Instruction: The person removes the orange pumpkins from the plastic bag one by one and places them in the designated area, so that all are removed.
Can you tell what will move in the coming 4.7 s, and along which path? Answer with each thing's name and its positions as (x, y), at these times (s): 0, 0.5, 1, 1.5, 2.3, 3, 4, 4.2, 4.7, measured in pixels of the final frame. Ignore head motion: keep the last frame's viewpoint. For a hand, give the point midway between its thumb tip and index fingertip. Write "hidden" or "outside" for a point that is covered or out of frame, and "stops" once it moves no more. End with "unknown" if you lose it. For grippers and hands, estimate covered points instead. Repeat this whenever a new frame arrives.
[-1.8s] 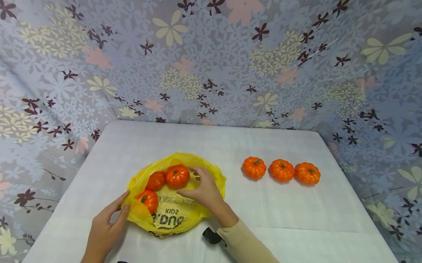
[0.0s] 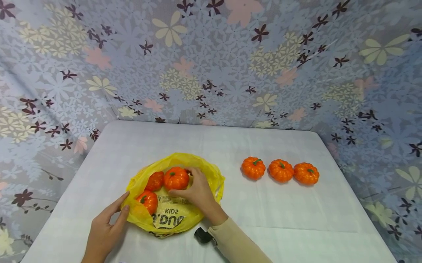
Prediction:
small orange pumpkin: (177, 179) (180, 178) (204, 174) (228, 175) (266, 185) (302, 197) (313, 204) stops
right hand: (182, 179) (188, 179) (211, 174) (235, 176) (272, 185) (308, 197) unknown

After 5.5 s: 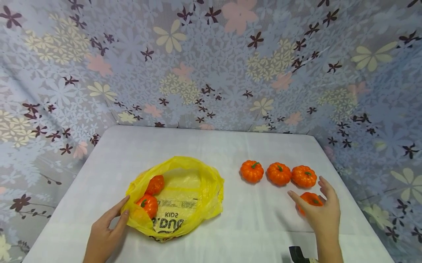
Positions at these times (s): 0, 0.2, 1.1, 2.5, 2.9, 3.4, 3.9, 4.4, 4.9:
small orange pumpkin: (147, 206) (147, 206) (147, 206) (147, 206) (147, 206) (149, 207) (149, 208) (151, 207) (158, 207)
right hand: (311, 183) (301, 180) (239, 182) (169, 199) (163, 205) (159, 207) (158, 209) (159, 209) (166, 207)

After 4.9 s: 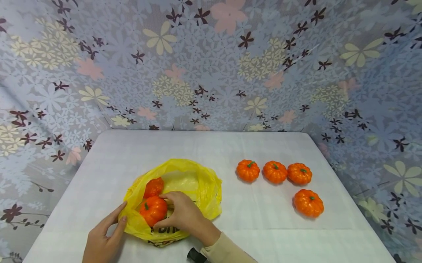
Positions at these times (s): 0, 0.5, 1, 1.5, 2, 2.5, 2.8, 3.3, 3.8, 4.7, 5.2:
small orange pumpkin: (154, 210) (164, 208) (170, 203) (189, 190) (221, 185) (258, 190) (268, 194) (279, 200) (283, 201) stops
right hand: (162, 210) (171, 209) (177, 201) (197, 191) (229, 186) (265, 192) (275, 195) (286, 200) (290, 203) (290, 202) (290, 193)

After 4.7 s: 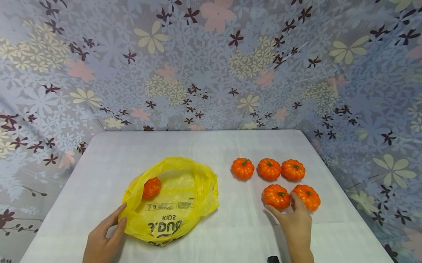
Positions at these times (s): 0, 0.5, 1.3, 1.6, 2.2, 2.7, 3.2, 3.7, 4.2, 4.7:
right hand: (284, 198) (283, 189) (267, 182) (254, 180) (228, 183) (207, 183) (187, 188) (172, 190) (166, 189) (162, 190)

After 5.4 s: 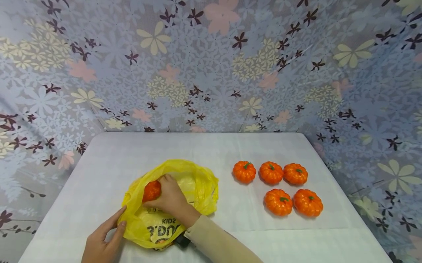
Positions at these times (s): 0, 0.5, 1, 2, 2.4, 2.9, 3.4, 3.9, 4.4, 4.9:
small orange pumpkin: (151, 191) (150, 191) (152, 191) (163, 190) (171, 194) (184, 190) (202, 185) (222, 182) (242, 186) (248, 194)
right hand: (156, 192) (155, 190) (156, 191) (167, 190) (175, 194) (189, 190) (207, 185) (227, 182) (248, 186) (254, 194)

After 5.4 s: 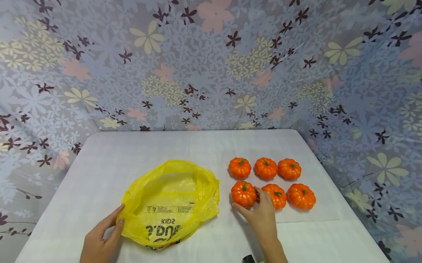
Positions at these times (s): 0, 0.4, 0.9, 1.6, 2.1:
right hand: (249, 195) (249, 197) (247, 193) (247, 184) (245, 185)

